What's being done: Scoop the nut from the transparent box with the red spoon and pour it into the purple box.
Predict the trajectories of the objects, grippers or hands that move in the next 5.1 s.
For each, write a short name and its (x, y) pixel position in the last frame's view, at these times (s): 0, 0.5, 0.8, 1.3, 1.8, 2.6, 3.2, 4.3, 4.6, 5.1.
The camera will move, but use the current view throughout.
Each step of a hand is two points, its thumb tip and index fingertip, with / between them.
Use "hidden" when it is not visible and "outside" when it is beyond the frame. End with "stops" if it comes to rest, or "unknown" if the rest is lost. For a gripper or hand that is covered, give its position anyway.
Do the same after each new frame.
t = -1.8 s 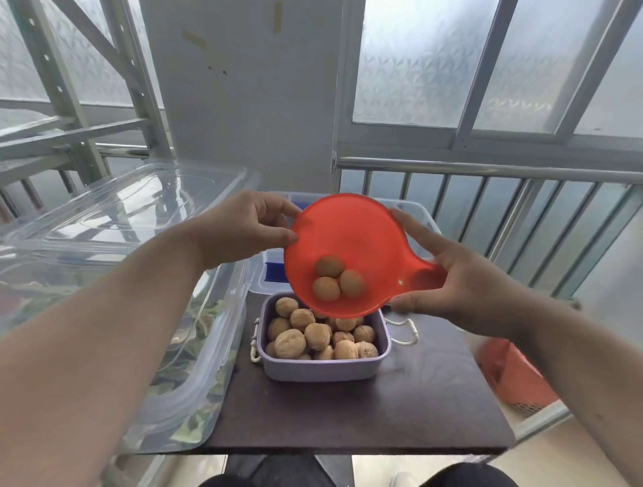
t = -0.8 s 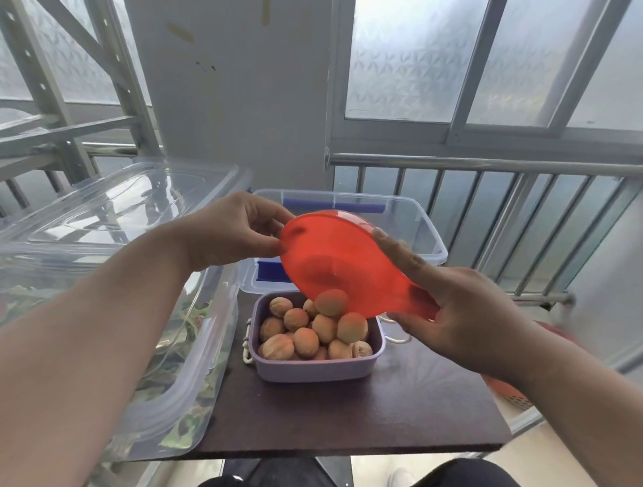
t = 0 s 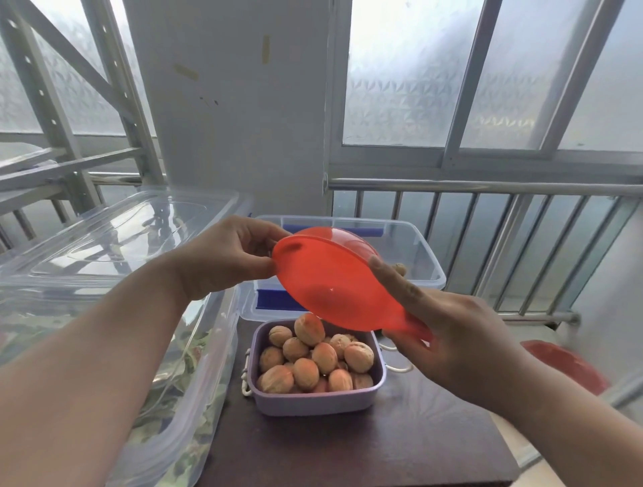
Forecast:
red plastic spoon: (340, 279) (338, 280) (347, 245) (349, 203) (307, 226) (380, 246) (360, 255) (333, 238) (327, 234) (337, 266)
walnut: hidden hidden hidden hidden hidden hidden hidden (330, 265) (308, 257) (327, 301)
left hand: (286, 265)/(300, 250) (287, 266)/(301, 252) (280, 252)/(294, 224) (284, 258)/(289, 232) (284, 274)/(291, 280) (286, 273)/(289, 277) (286, 274)/(289, 276) (288, 261)/(286, 260) (283, 232)/(284, 226) (289, 249)/(300, 235)
right hand: (392, 328)/(374, 247) (389, 331)/(376, 252) (380, 309)/(401, 215) (361, 237)/(378, 170) (355, 242)/(311, 220) (408, 253)/(381, 211) (391, 274)/(366, 225) (375, 254)/(363, 245) (371, 254)/(356, 240) (388, 302)/(377, 235)

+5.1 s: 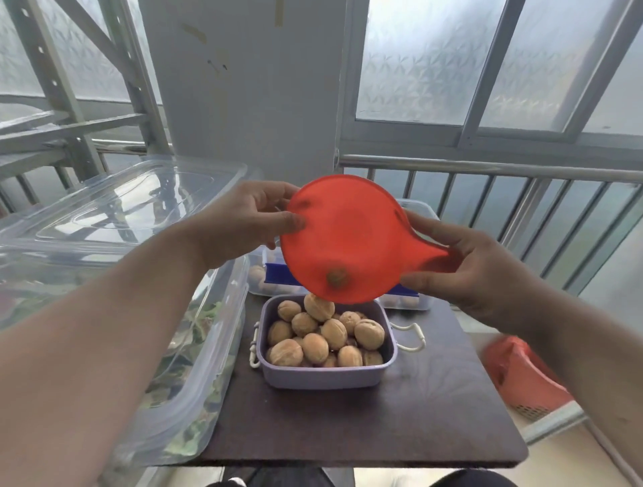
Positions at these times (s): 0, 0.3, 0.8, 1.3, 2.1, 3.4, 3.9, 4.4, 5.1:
red plastic spoon: (352, 240) (352, 244) (352, 238) (318, 206) (297, 228) (296, 235) (299, 233) (313, 208) (319, 261)
walnut: (338, 277) (337, 286) (351, 313) stops
walnut: hidden hidden hidden hidden hidden hidden hidden (277, 229) (287, 294)
walnut: hidden hidden hidden hidden hidden hidden hidden (284, 217) (301, 272)
walnut: hidden hidden hidden hidden hidden hidden hidden (296, 231) (303, 309)
walnut: hidden hidden hidden hidden hidden hidden hidden (314, 231) (327, 300)
walnut: hidden hidden hidden hidden hidden hidden hidden (305, 213) (312, 287)
left hand: (302, 220)/(314, 207) (304, 227)/(319, 215) (306, 225)/(317, 219) (285, 238)/(270, 210) (286, 240)/(261, 222) (285, 242)/(261, 220) (290, 238)/(264, 208) (265, 192)/(257, 170) (285, 225)/(293, 226)
right hand: (405, 278)/(396, 209) (405, 295)/(407, 214) (410, 283)/(408, 215) (352, 203)/(329, 171) (341, 233)/(319, 231) (339, 242)/(330, 251) (341, 237)/(340, 240) (367, 214)/(377, 221) (376, 274)/(345, 267)

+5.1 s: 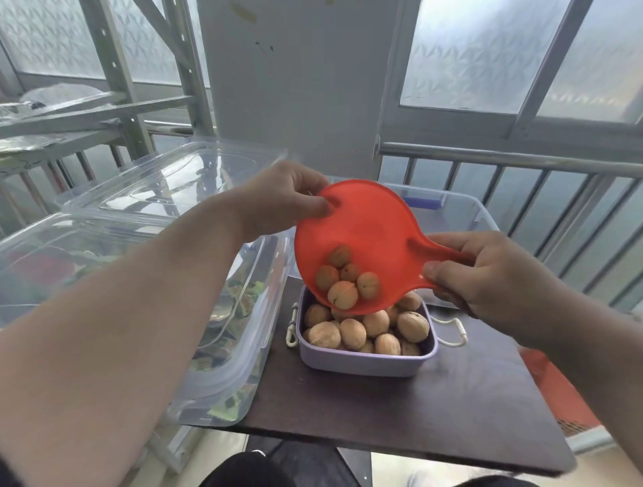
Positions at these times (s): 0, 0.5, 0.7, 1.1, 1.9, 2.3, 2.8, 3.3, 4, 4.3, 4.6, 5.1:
red plastic spoon: (364, 246) (360, 248) (362, 247) (373, 241) (404, 196) (408, 191) (359, 197) (354, 211) (372, 235) (362, 228) (361, 219) (384, 190)
walnut: (327, 278) (315, 283) stops
walnut: (341, 257) (335, 265) (334, 277) (346, 285) stops
walnut: (343, 294) (331, 306) (326, 306) (342, 309) stops
walnut: (368, 286) (355, 299) (345, 324) (376, 338) stops
walnut: (351, 273) (347, 282) (352, 290) (362, 299) stops
left hand: (330, 209)/(337, 210) (330, 213)/(336, 216) (331, 213)/(330, 220) (332, 213)/(333, 218) (330, 172)/(344, 177) (329, 228)/(333, 226) (327, 230)/(333, 234) (327, 231)/(333, 233) (326, 232)/(325, 229) (327, 233)/(329, 211) (327, 232)/(320, 183) (338, 211)/(331, 165)
right hand: (423, 264)/(393, 253) (422, 270)/(394, 251) (425, 272)/(399, 245) (432, 280)/(404, 234) (463, 220)/(435, 207) (460, 207)/(435, 177) (412, 199)/(371, 177) (398, 198)/(357, 184) (421, 223)/(396, 223) (404, 238)/(395, 246) (410, 229)/(401, 239) (439, 205)/(432, 209)

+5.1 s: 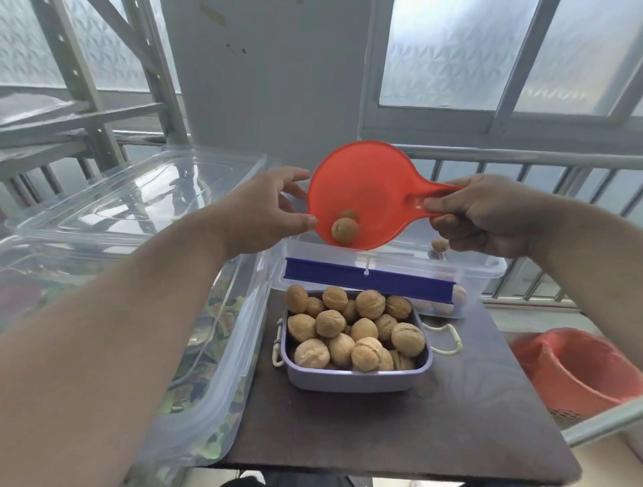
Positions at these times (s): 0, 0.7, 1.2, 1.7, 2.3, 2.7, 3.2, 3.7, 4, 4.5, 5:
red plastic spoon: (367, 195) (381, 243) (381, 214) (366, 233) (391, 201) (415, 206) (429, 240) (354, 234) (337, 218) (374, 200) (398, 222)
walnut: (345, 231) (360, 288) (352, 309) stops
walnut: (349, 216) (359, 261) (352, 285) stops
walnut: hidden hidden hidden hidden hidden hidden hidden hidden hidden (333, 223) (349, 255)
walnut: hidden hidden hidden hidden hidden hidden hidden hidden hidden (351, 236) (373, 266)
walnut: hidden hidden hidden hidden hidden hidden hidden hidden hidden (369, 229) (394, 254)
walnut: hidden hidden hidden hidden hidden hidden hidden hidden hidden (350, 219) (370, 243)
left hand: (319, 219)/(309, 170) (335, 227)/(336, 193) (328, 220)/(343, 195) (334, 203)/(345, 192) (333, 182)/(340, 196) (320, 243)/(328, 239) (315, 245)/(320, 238) (315, 248)/(320, 236) (305, 199)/(302, 187) (323, 199)/(316, 177) (340, 211)/(334, 180)
right hand: (424, 207)/(417, 213) (455, 266)/(430, 248) (462, 255)/(455, 202) (444, 268)/(430, 217) (458, 239)/(444, 195) (470, 218)/(445, 190) (481, 222)/(457, 228) (403, 235)/(395, 247) (390, 229)/(384, 234) (431, 216)/(442, 221) (467, 249)/(469, 261)

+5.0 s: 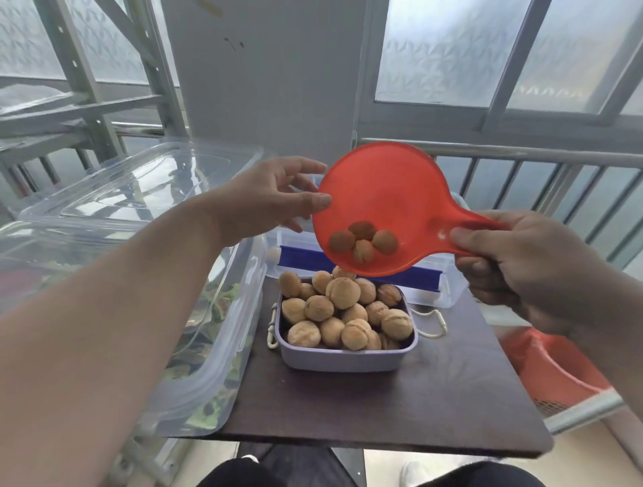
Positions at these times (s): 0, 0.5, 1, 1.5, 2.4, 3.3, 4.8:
red plastic spoon: (388, 210) (359, 212) (368, 206) (413, 218) (425, 231) (409, 212) (318, 207)
walnut: (342, 242) (326, 251) (323, 285) stops
walnut: (364, 252) (348, 258) hidden hidden hidden hidden hidden
walnut: (385, 242) (371, 243) (354, 258) (394, 265) (373, 313) stops
walnut: (362, 231) (347, 235) (329, 248) (368, 255) (387, 296) stops
left hand: (333, 199)/(328, 171) (326, 190)/(327, 180) (322, 209)/(326, 179) (324, 207)/(326, 180) (326, 210)/(330, 187) (309, 230)/(312, 231) (304, 232)/(278, 186)
right hand: (452, 236)/(453, 247) (424, 225)/(398, 210) (431, 225)/(408, 218) (480, 251)/(459, 251) (491, 287)/(482, 237) (455, 199)/(420, 188) (360, 218)/(352, 229)

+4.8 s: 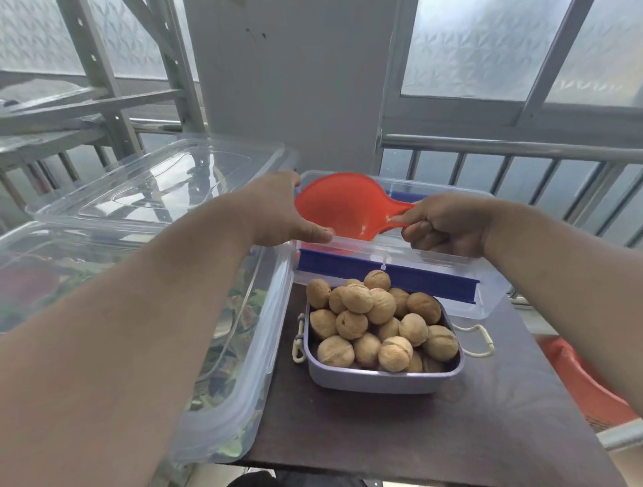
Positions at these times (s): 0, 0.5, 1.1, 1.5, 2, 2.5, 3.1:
red plastic spoon: (346, 209) (416, 199) (450, 244) (444, 233) (444, 231) (453, 186) (332, 213)
walnut: hidden (387, 238) (413, 282) (408, 298) stops
left hand: (334, 236)/(304, 185) (363, 191)/(364, 167) (369, 204)/(369, 206) (365, 187)/(352, 201) (369, 192)/(353, 207) (352, 205)/(339, 210) (331, 236)/(300, 191)
right hand: (392, 220)/(383, 232) (487, 221)/(491, 236) (525, 293)/(515, 271) (525, 289)/(498, 243) (521, 292)/(500, 244) (508, 229)/(491, 193) (386, 220)/(378, 219)

